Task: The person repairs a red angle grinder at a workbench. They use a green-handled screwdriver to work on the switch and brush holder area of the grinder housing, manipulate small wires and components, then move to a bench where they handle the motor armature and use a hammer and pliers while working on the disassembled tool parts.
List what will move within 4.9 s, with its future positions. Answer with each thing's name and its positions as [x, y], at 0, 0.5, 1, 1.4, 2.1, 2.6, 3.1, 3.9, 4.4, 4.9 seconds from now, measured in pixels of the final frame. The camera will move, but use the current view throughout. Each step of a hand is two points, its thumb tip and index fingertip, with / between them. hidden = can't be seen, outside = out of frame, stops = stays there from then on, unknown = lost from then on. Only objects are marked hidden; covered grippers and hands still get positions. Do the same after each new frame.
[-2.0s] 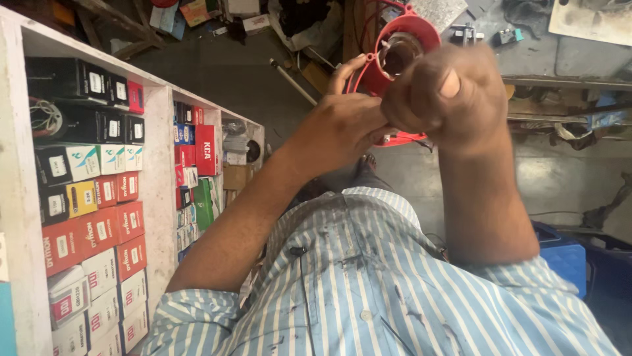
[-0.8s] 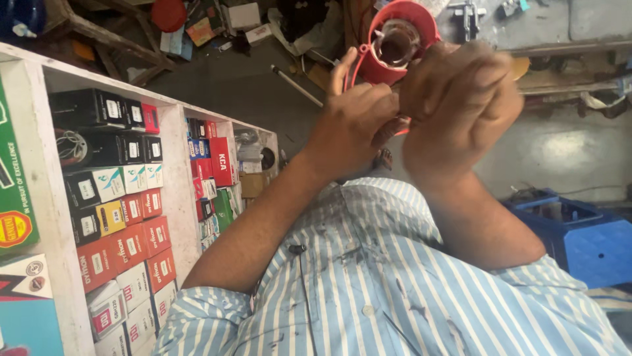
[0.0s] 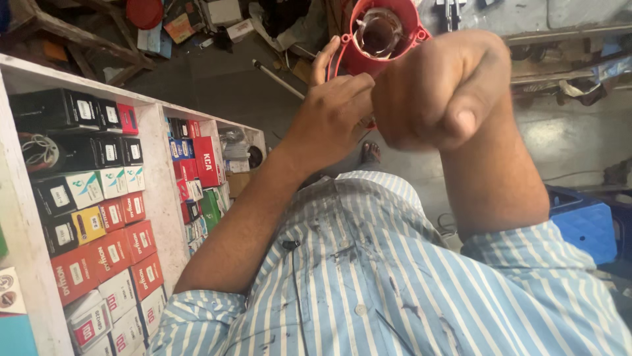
green-handled screwdriver: [420, 104] [394, 103] [428, 82] [408, 95] [408, 97] [416, 103] [405, 106] [399, 85] [401, 94] [390, 75]
left hand: [373, 110]/[382, 99] [378, 107]/[386, 88] [369, 81]/[375, 68] [411, 99]/[437, 83] [421, 93]/[420, 103] [431, 113]/[425, 134] [417, 120]/[405, 133] [419, 99]/[381, 121] [432, 98]/[416, 120] [396, 100]/[394, 73]
right hand: [478, 150]/[479, 140] [392, 131]/[434, 120] [452, 84]/[412, 73] [387, 113]/[393, 87] [402, 126]/[398, 111] [396, 122]/[394, 108] [402, 124]/[393, 107] [388, 132]/[392, 112] [386, 127]/[392, 107] [403, 137]/[428, 99]

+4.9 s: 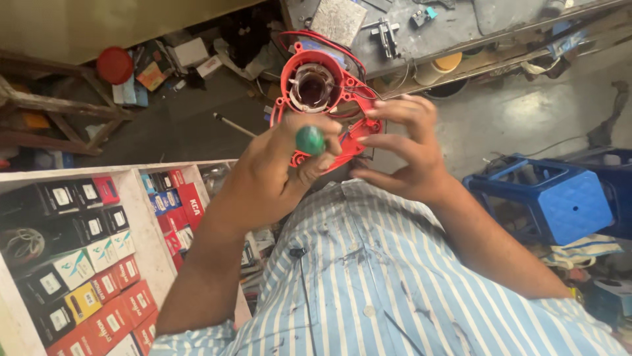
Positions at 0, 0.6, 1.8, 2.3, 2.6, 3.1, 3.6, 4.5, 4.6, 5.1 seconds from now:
green-handled screwdriver: [314, 141] [338, 205] [396, 168] [378, 146] [388, 139] [408, 140] [361, 186] [325, 196] [321, 189] [342, 164]
black switch with teal trigger: [423, 17] [423, 17] [423, 17] [423, 17] [423, 17] [423, 17] [423, 17] [425, 65] [410, 92] [358, 136]
left hand: [322, 165]/[320, 136] [353, 196]/[352, 164] [391, 157]/[386, 144] [394, 132]/[372, 125] [394, 134]/[379, 120] [430, 118]/[426, 119] [365, 191]/[359, 194] [363, 153]/[336, 156] [334, 145]/[319, 154] [349, 151]/[333, 147]
right hand: [354, 175]/[365, 141] [380, 155]/[383, 153] [404, 111]/[391, 105] [392, 134]/[383, 130] [388, 119]/[381, 127] [392, 130]/[388, 131] [432, 17]/[431, 2] [434, 90]/[433, 57] [426, 113]/[420, 83] [380, 146]/[363, 129]

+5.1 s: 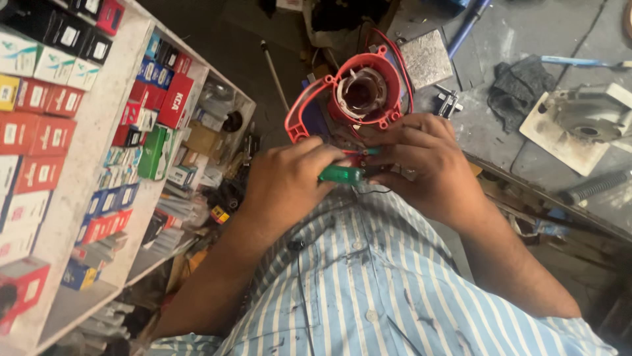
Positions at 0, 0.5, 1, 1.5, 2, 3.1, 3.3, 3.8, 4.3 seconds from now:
green-handled screwdriver: [334, 174] [334, 168] [312, 160] [292, 143] [305, 113] [314, 163] [339, 173] [384, 210] [349, 249]
black switch with teal trigger: [365, 163] [365, 164] [360, 159] [364, 160] [374, 147] [444, 146] [427, 182] [453, 248] [414, 260]
left hand: [348, 169]/[338, 155] [337, 175]/[337, 159] [322, 171]/[334, 149] [321, 150]/[323, 139] [327, 142]/[320, 85] [320, 158]/[337, 133] [346, 168]/[361, 145] [402, 200]/[412, 174] [360, 239]/[368, 227]
right hand: [374, 186]/[374, 161] [373, 181]/[370, 154] [375, 183]/[375, 159] [375, 177]/[377, 158] [419, 170]/[438, 151] [449, 178]/[454, 151] [439, 208]/[435, 182] [471, 277]/[454, 244] [437, 281]/[415, 256]

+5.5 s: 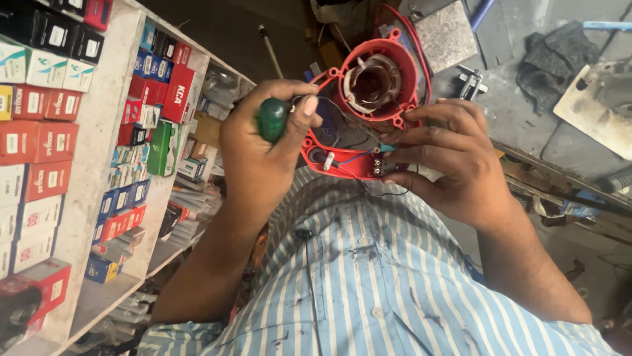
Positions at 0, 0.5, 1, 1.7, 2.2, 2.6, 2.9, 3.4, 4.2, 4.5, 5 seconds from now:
green-handled screwdriver: [273, 121] [268, 115] [280, 124] [280, 125] [281, 125] [282, 126] [282, 126] [276, 145] [344, 183] [321, 192] [250, 105]
left hand: [314, 103]/[311, 93] [304, 96]/[302, 87] [313, 106]/[313, 91] [319, 108]/[316, 92] [317, 107]/[314, 94] [318, 108]/[314, 95] [317, 109]/[314, 96] [322, 127]/[314, 112] [347, 176]/[352, 163] [347, 186]/[348, 172] [290, 94]/[290, 40]
right hand: [388, 182]/[395, 156] [387, 184]/[394, 162] [387, 183]/[382, 166] [388, 182]/[383, 170] [387, 181]/[385, 170] [385, 177]/[383, 168] [386, 182]/[382, 168] [383, 205]/[386, 171] [405, 180]/[413, 169] [374, 190]/[390, 170] [368, 169]/[381, 156]

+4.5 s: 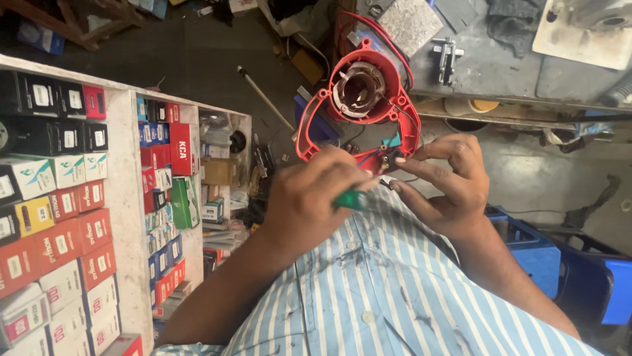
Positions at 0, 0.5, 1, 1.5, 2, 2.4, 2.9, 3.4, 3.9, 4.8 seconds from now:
green-handled screwdriver: [348, 200] [266, 149] [326, 146] [370, 175] [428, 150] [436, 167] [454, 148] [418, 144] [404, 133] [416, 162]
black switch with teal trigger: [390, 156] [390, 156] [394, 158] [415, 159] [432, 177] [397, 166] [386, 157] [386, 151] hidden hidden
left hand: [368, 187]/[366, 175] [298, 129]/[281, 83] [358, 168]/[341, 117] [358, 181]/[400, 151] [433, 166]/[447, 131] [432, 172]/[421, 105] [409, 158]/[395, 136] [406, 163]/[380, 141] [396, 162]/[394, 138] [404, 169]/[377, 145]
right hand: [393, 182]/[402, 159] [381, 165]/[389, 150] [390, 177]/[396, 157] [392, 174]/[397, 147] [413, 168]/[416, 129] [433, 196]/[441, 139] [413, 189]/[397, 125] [408, 182]/[401, 149] [400, 167]/[399, 153] [399, 176]/[402, 159]

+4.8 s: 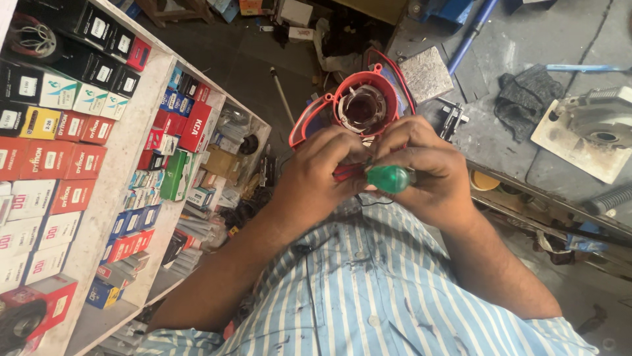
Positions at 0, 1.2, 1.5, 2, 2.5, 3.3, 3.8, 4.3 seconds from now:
green-handled screwdriver: [388, 179] [479, 136] [511, 126] [404, 146] [378, 155] [375, 167] [375, 172] [374, 176]
black switch with teal trigger: hidden [375, 170] [372, 172] [372, 172] [366, 178] [367, 180] [367, 181] [371, 173]
left hand: [377, 185]/[360, 155] [347, 184]/[345, 176] [343, 182]/[340, 177] [359, 167]/[363, 153] [362, 173]/[364, 156] [355, 179]/[361, 163] [359, 180]/[353, 175] [358, 175]/[362, 163]
right hand: [370, 188]/[376, 172] [429, 162]/[432, 149] [467, 160]/[466, 150] [381, 177]/[383, 166] [373, 182]/[378, 169] [373, 180]/[378, 166] [377, 184]/[376, 167] [380, 185]/[374, 166]

